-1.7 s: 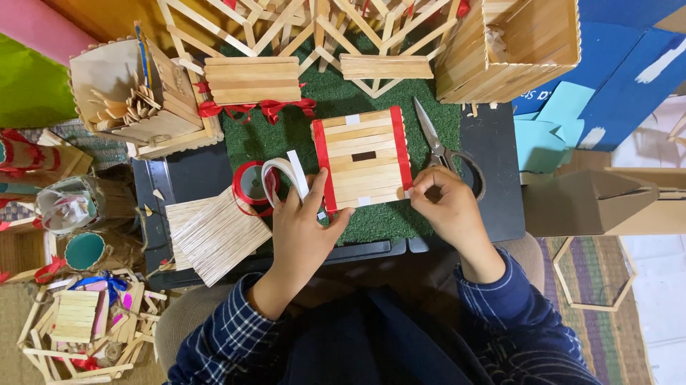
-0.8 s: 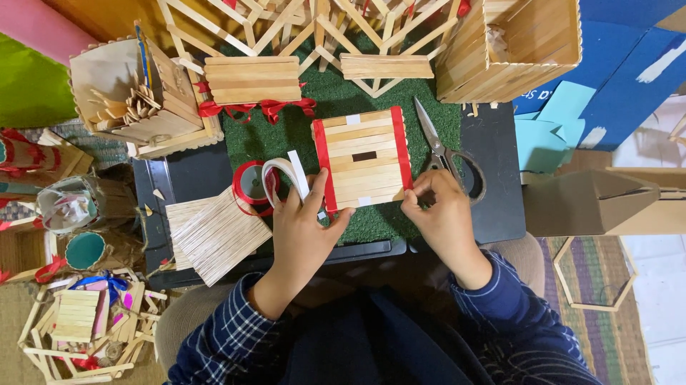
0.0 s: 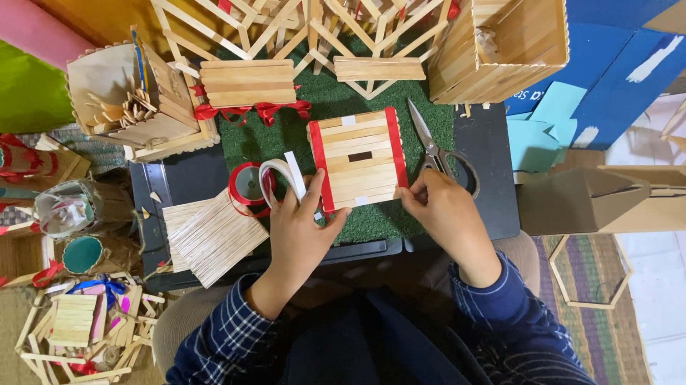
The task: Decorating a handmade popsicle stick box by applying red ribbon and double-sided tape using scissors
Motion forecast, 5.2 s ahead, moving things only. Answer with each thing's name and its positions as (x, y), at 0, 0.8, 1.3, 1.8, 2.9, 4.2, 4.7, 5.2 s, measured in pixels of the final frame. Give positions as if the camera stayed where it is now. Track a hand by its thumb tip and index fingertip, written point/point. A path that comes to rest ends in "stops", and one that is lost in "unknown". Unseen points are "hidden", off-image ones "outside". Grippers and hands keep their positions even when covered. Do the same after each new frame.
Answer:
metal scissors with dark handles: (434, 153) (434, 153) (434, 153) (434, 153) (413, 226) (386, 243) (384, 229) (384, 229)
roll of white double-sided tape: (281, 183) (282, 182) (280, 180) (279, 177) (305, 189) (330, 215) (272, 190) (267, 187)
left hand: (348, 209)/(323, 169) (349, 208)/(323, 168) (348, 208)/(322, 169) (344, 209)/(302, 158) (296, 211)/(302, 203) (319, 235)/(322, 232) (297, 217)/(312, 200) (310, 220)/(314, 213)
right hand: (402, 194)/(415, 197) (404, 194)/(416, 196) (407, 179)/(412, 179) (433, 177)/(442, 167) (406, 285)/(415, 221) (382, 297)/(395, 239) (383, 248)/(404, 219) (387, 244)/(404, 219)

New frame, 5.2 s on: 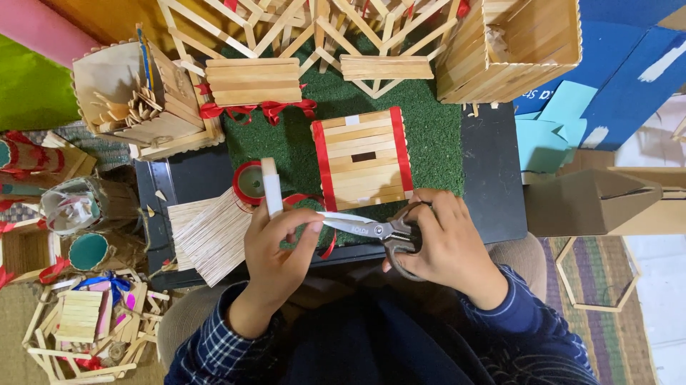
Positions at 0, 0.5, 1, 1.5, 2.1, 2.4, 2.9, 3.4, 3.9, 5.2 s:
metal scissors with dark handles: (388, 231) (455, 153) (444, 150) stops
roll of white double-sided tape: (271, 188) (289, 186) (298, 186) (304, 188) (300, 179) stops
small piece of white tape: (323, 216) (325, 206) (334, 211) (345, 212) (334, 209) (331, 209) (328, 209) stops
left hand: (314, 222)/(318, 216) (322, 205)/(322, 203) (329, 209)/(332, 206) (338, 213)/(344, 210) (332, 217)/(331, 189) (328, 219)/(331, 194) (326, 219)/(330, 194) (327, 220)/(331, 194) (321, 217)/(333, 196) (322, 208)/(331, 199)
right hand: (391, 246)/(409, 222) (450, 182)/(479, 167) (407, 186)/(406, 178) (349, 211)/(348, 207) (343, 207)/(349, 208) (338, 208)/(346, 209) stops

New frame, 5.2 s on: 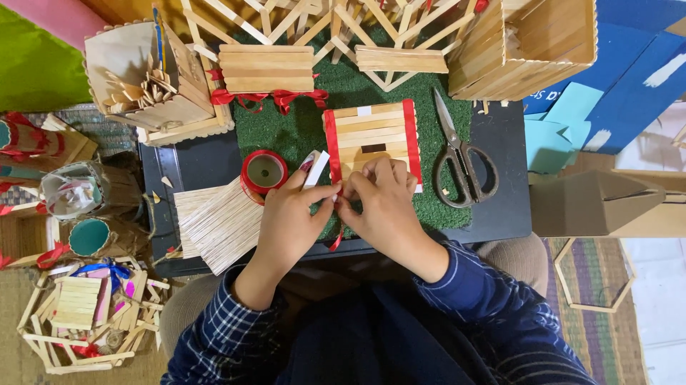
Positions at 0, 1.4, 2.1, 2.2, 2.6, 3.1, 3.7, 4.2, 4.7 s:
metal scissors with dark handles: (456, 145) (456, 145) (456, 145) (456, 145) (456, 145) (455, 148) (465, 196) (424, 207) (406, 220)
roll of white double-sided tape: (312, 171) (309, 163) (338, 176) (335, 175) (320, 182) (315, 177) (313, 181) (322, 187) (330, 193)
left hand: (331, 199)/(340, 189) (312, 190)/(327, 166) (359, 217)/(367, 194) (359, 215)/(365, 192) (338, 206)/(343, 202) (311, 191)/(318, 199) (303, 191)/(312, 202) (312, 201)/(320, 213) (326, 215)/(331, 223)
right hand: (346, 204)/(354, 200) (455, 157)/(444, 155) (383, 195)/(376, 188) (384, 202)/(379, 199) (430, 175)/(435, 158) (453, 179)/(482, 168) (443, 223)/(466, 194) (410, 264)/(432, 203) (400, 283)/(415, 216)

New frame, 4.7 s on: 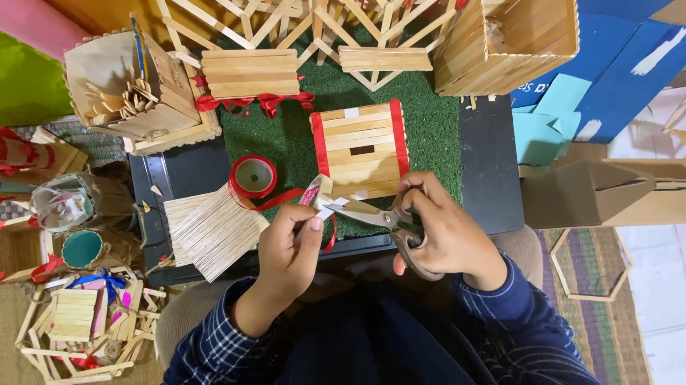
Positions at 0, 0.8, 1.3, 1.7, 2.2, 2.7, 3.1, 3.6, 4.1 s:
metal scissors with dark handles: (393, 220) (397, 220) (400, 208) (388, 212) (381, 219) (475, 136) (436, 141) (433, 147) (433, 147)
roll of white double-sided tape: (316, 197) (316, 198) (279, 183) (254, 176) (257, 177) (235, 175) (265, 175) (302, 185) (266, 172)
small piece of white tape: hidden hidden (340, 188) (326, 202) (320, 210) (304, 193) (322, 193) (360, 211) (408, 134)
left hand: (313, 219)/(319, 227) (314, 222)/(321, 224) (284, 202)/(267, 179) (311, 209)/(318, 195) (312, 210)/(318, 204) (291, 199)/(298, 193) (306, 203)/(318, 192) (342, 220)/(358, 212) (326, 195)/(324, 166)
right hand: (390, 283)/(404, 215) (389, 273)/(410, 218) (409, 227)/(423, 201) (402, 225)/(415, 203) (391, 235)/(399, 208) (453, 168)/(485, 154) (438, 157)/(452, 147) (366, 211)/(362, 204) (411, 136)/(413, 138)

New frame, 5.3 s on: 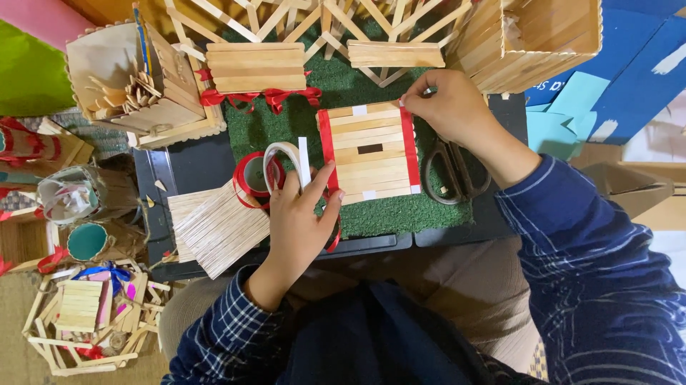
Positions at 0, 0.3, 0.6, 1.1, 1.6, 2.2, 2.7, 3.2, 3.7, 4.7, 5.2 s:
metal scissors with dark handles: (445, 150) (445, 150) (445, 150) (445, 150) (445, 150) (445, 150) (446, 144) (482, 159) (404, 220) (392, 235) (392, 233)
roll of white double-sided tape: (285, 167) (285, 167) (285, 168) (286, 168) (286, 168) (286, 168) (282, 168) (298, 174) (311, 190) (326, 202) (326, 200)
left hand: (338, 192)/(332, 164) (338, 192)/(332, 163) (338, 192)/(333, 165) (339, 192)/(334, 165) (339, 192)/(335, 165) (339, 194)/(333, 164) (302, 189)/(283, 149) (302, 193)/(304, 169) (300, 206)/(311, 203) (328, 227)/(335, 227) (325, 225)/(330, 219)
right hand: (406, 98)/(410, 106) (404, 99)/(410, 107) (396, 106)/(412, 106) (400, 104)/(412, 108) (396, 102)/(415, 104) (445, 98)/(440, 97) (440, 178)/(473, 161) (452, 187)/(476, 164) (395, 281)/(417, 215) (388, 301)/(404, 231) (389, 294)/(404, 235)

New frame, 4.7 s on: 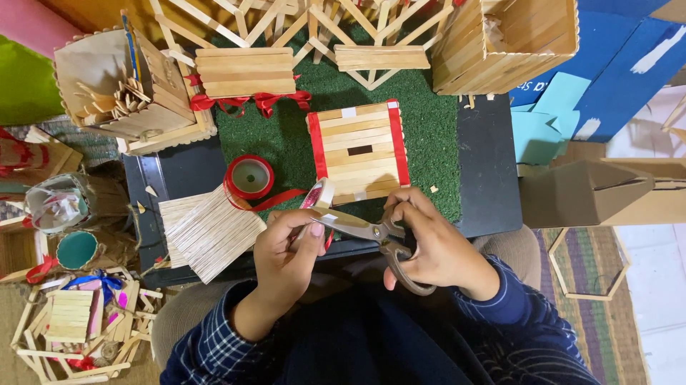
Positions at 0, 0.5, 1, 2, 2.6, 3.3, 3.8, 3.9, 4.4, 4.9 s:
metal scissors with dark handles: (384, 232) (383, 231) (386, 219) (455, 148) (422, 177) stops
roll of white double-sided tape: (317, 201) (318, 200) (273, 180) (241, 167) (263, 169) (258, 166) (273, 160) stops
small piece of white tape: hidden hidden (315, 204) (295, 175) (316, 181) (336, 124) (315, 114) (313, 116) hidden hidden
left hand: (320, 226)/(327, 226) (318, 224)/(323, 219) (296, 205)/(315, 193) (285, 184)/(292, 179) (293, 193)/(311, 182) (316, 189)/(307, 158) (324, 186)/(318, 163) (324, 186)/(319, 164) (325, 186)/(323, 167) (325, 185)/(324, 168)
right hand: (381, 297)/(395, 229) (382, 291)/(395, 232) (392, 241)/(410, 210) (437, 181)/(473, 165) (390, 185)/(383, 181) (342, 129)/(342, 128) (320, 111)/(332, 127) (320, 111)/(332, 124) (313, 112)/(339, 115) (317, 111)/(338, 112)

